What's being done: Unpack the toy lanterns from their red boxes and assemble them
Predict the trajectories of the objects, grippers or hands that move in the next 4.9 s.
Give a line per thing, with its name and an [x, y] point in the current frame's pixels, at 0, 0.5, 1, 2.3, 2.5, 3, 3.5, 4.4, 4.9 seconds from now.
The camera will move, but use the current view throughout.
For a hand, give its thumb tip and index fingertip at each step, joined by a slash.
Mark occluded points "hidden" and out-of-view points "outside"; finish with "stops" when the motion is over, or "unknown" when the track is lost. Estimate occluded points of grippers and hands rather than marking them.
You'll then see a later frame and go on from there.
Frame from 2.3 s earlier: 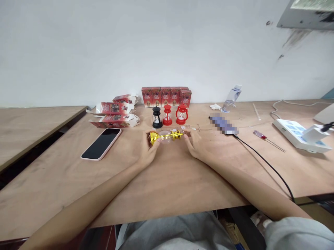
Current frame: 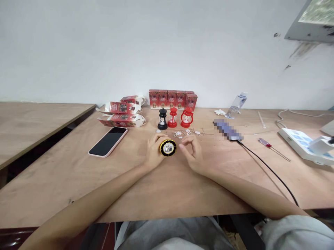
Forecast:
right hand: [181, 144]/[182, 142] [175, 154]/[174, 155] [174, 154]/[175, 155] [178, 152]/[174, 154] [176, 154]/[172, 154] [177, 154]/[172, 154] [176, 153]/[174, 154] [176, 152]/[174, 153] [200, 132]/[201, 134]

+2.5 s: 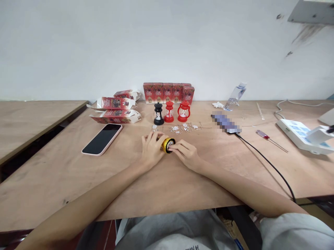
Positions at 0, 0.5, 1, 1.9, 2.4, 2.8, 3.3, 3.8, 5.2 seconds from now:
right hand: [173, 149]/[168, 150] [173, 150]/[168, 149] [173, 149]/[171, 150] [173, 148]/[171, 149] [198, 126]/[198, 128] [165, 162]/[166, 158] [159, 174]/[156, 168] [167, 162]/[166, 161] [198, 128]/[198, 128]

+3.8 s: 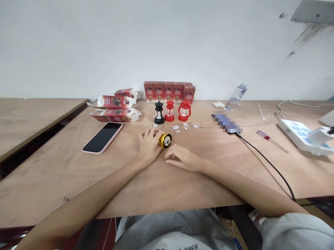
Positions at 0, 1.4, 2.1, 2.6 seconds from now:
right hand: [167, 161]/[166, 160] [199, 127]/[198, 128] [201, 134]/[200, 135] [173, 146]/[170, 147]

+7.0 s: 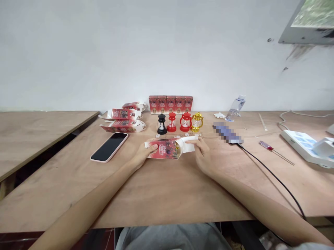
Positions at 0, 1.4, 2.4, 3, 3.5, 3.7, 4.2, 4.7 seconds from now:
gold toy lantern: [178, 149] [191, 134] [200, 143] stops
red cardboard lantern box: [166, 149] [160, 138] [151, 143] [150, 150] [156, 151] [154, 150] [149, 146] [148, 145]
left hand: [158, 145]/[158, 140] [160, 146]/[145, 131] [162, 154]/[146, 139] [170, 161]/[173, 148] [171, 161]/[173, 150] [167, 159]/[168, 146] [165, 156]/[170, 145] [167, 156]/[168, 143]
right hand: [194, 143]/[185, 141] [204, 133]/[203, 134] [206, 132]/[207, 130] [172, 165]/[178, 153] [174, 166]/[185, 159] [179, 161]/[183, 163] [179, 163]/[170, 154] [179, 162]/[173, 149]

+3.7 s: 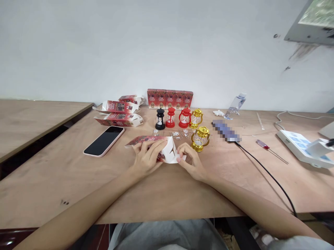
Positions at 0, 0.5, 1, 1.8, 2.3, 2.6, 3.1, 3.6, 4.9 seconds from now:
gold toy lantern: [200, 138] [200, 138] [200, 138] [200, 138] [200, 138] [199, 135] [182, 150] [179, 150] [170, 150]
red cardboard lantern box: [152, 147] [147, 142] [146, 140] [150, 154] [100, 136] [103, 138] [102, 128] stops
left hand: [165, 155]/[167, 142] [162, 152]/[168, 141] [165, 153]/[167, 139] [165, 160]/[164, 165] [109, 138]/[117, 136] [125, 146]/[124, 136] [160, 159]/[159, 142] [176, 154]/[171, 149] [166, 142]/[162, 146]
right hand: [177, 158]/[181, 160] [177, 160]/[168, 150] [177, 159]/[172, 145] [178, 163]/[168, 163] [195, 137]/[202, 125] [190, 141]/[193, 127] [180, 151]/[185, 135] [190, 143]/[187, 140] [184, 145]/[184, 148]

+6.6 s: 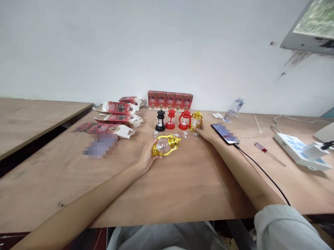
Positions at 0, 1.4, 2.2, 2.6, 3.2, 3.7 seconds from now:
right hand: [193, 127]/[195, 121] [207, 127]/[206, 125] [210, 144]/[210, 144] [210, 142]/[211, 144] [210, 141]/[211, 143] [209, 140]/[209, 141]

